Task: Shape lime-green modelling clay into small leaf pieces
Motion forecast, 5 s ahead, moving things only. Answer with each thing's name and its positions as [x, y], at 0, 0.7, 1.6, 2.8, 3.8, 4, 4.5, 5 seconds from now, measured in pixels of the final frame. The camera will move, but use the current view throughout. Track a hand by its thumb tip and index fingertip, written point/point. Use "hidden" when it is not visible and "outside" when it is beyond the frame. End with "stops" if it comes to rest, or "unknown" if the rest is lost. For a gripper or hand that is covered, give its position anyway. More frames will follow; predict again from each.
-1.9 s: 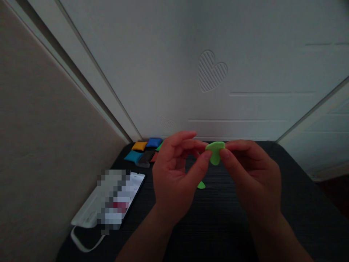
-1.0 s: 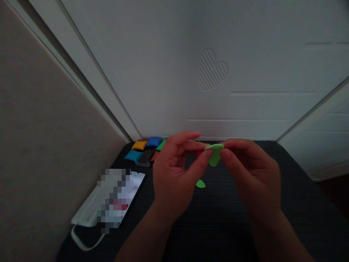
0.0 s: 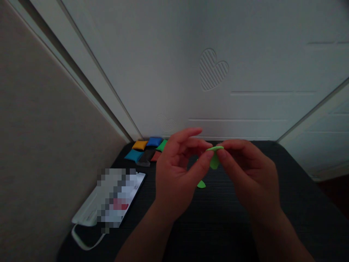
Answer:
large flattened lime-green clay piece: [215, 154] [215, 156] [215, 152] [219, 150] [207, 148] [207, 147] [206, 149] [207, 152]

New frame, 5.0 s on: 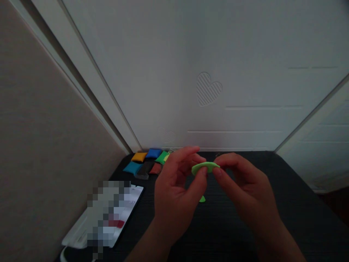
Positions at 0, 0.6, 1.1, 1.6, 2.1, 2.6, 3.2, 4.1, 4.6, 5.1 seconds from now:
large flattened lime-green clay piece: [206, 167] [204, 169] [205, 170] [207, 171] [206, 167] [220, 177] [223, 183] [218, 186] [209, 194] [210, 191]
left hand: [205, 172]/[199, 149] [208, 172]/[198, 149] [209, 175]/[196, 148] [210, 178]/[196, 145] [209, 174]/[198, 144] [210, 184]/[202, 162] [202, 201]/[201, 178] [196, 192]/[195, 175] [206, 196]/[206, 190] [206, 190]/[205, 181]
right hand: [215, 172]/[213, 168] [215, 173]/[213, 171] [217, 174]/[215, 170] [220, 180]/[217, 170] [214, 174]/[215, 166] [220, 181]/[222, 175] [220, 183]/[222, 182] [216, 185]/[216, 183] [209, 197]/[207, 193] [211, 191]/[207, 188]

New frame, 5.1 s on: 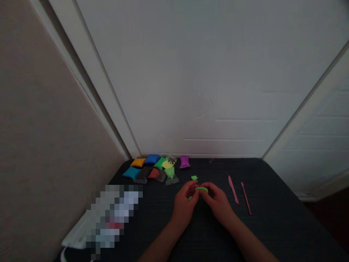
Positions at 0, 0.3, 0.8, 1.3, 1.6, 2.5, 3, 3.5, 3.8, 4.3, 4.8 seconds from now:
large flattened lime-green clay piece: [202, 189] [210, 162] [211, 168] [207, 166] [211, 168] [220, 190] [216, 180] [215, 178] [215, 180] [212, 175] [204, 170]
left hand: [199, 189]/[198, 181] [207, 165]/[202, 154] [204, 171]/[198, 154] [200, 171]/[198, 157] [200, 173]/[203, 161] [203, 187]/[205, 185] [200, 181]/[207, 176] [203, 181]/[208, 176] [203, 182]/[209, 177] [200, 179]/[205, 174] [194, 170]/[195, 166]
right hand: [203, 189]/[199, 187] [210, 167]/[208, 160] [211, 172]/[207, 168] [208, 172]/[205, 168] [211, 175]/[208, 170] unknown

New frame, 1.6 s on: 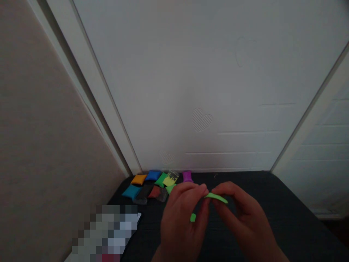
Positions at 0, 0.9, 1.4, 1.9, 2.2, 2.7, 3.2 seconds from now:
large flattened lime-green clay piece: [215, 196] [228, 229] [222, 214] [221, 211] [221, 213] [217, 206] [207, 198]
left hand: [203, 202]/[206, 190] [207, 223]/[210, 224] [204, 215]/[212, 211] [208, 214]/[213, 209] [208, 215]/[214, 210] [204, 210]/[209, 204] [197, 199]/[198, 195]

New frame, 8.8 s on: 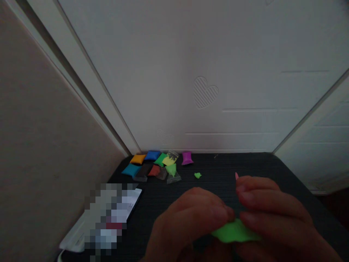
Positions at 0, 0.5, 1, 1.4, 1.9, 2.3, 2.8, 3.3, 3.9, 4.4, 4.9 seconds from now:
large flattened lime-green clay piece: [234, 232] [229, 234] [236, 223] [213, 183] [224, 200] [222, 198] [225, 198] [223, 199] [218, 189] [215, 187] [215, 185]
right hand: [249, 252]/[243, 228] [246, 261]/[237, 238] [239, 234]/[241, 216] [232, 195]/[225, 175] [225, 203]/[224, 200] [224, 199]/[224, 196] [225, 200]/[227, 201] [225, 195]/[223, 195] [220, 195]/[218, 188] [224, 190]/[220, 187] [220, 196]/[218, 189]

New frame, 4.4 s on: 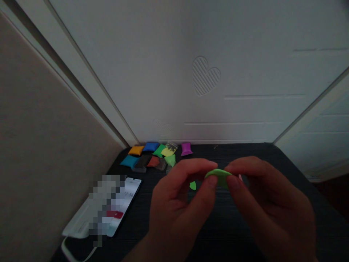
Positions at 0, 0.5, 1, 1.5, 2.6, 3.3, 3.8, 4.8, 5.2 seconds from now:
large flattened lime-green clay piece: [220, 177] [219, 175] [220, 177] [215, 176] [221, 173] [223, 175] [224, 177] [233, 188] [235, 194]
left hand: [213, 181]/[218, 167] [213, 179]/[217, 171] [211, 176]/[219, 173] [214, 177]/[220, 173] [215, 178]/[220, 172] [216, 181]/[223, 175] [217, 183]/[225, 176] [222, 193]/[232, 191] [229, 201]/[240, 201]
right hand: [230, 180]/[227, 177] [225, 187]/[224, 179] [225, 186]/[226, 177] [221, 189]/[220, 178] [225, 184]/[223, 170] [227, 184]/[228, 171] [228, 187]/[228, 173] [234, 195]/[236, 187] [236, 200]/[236, 194]

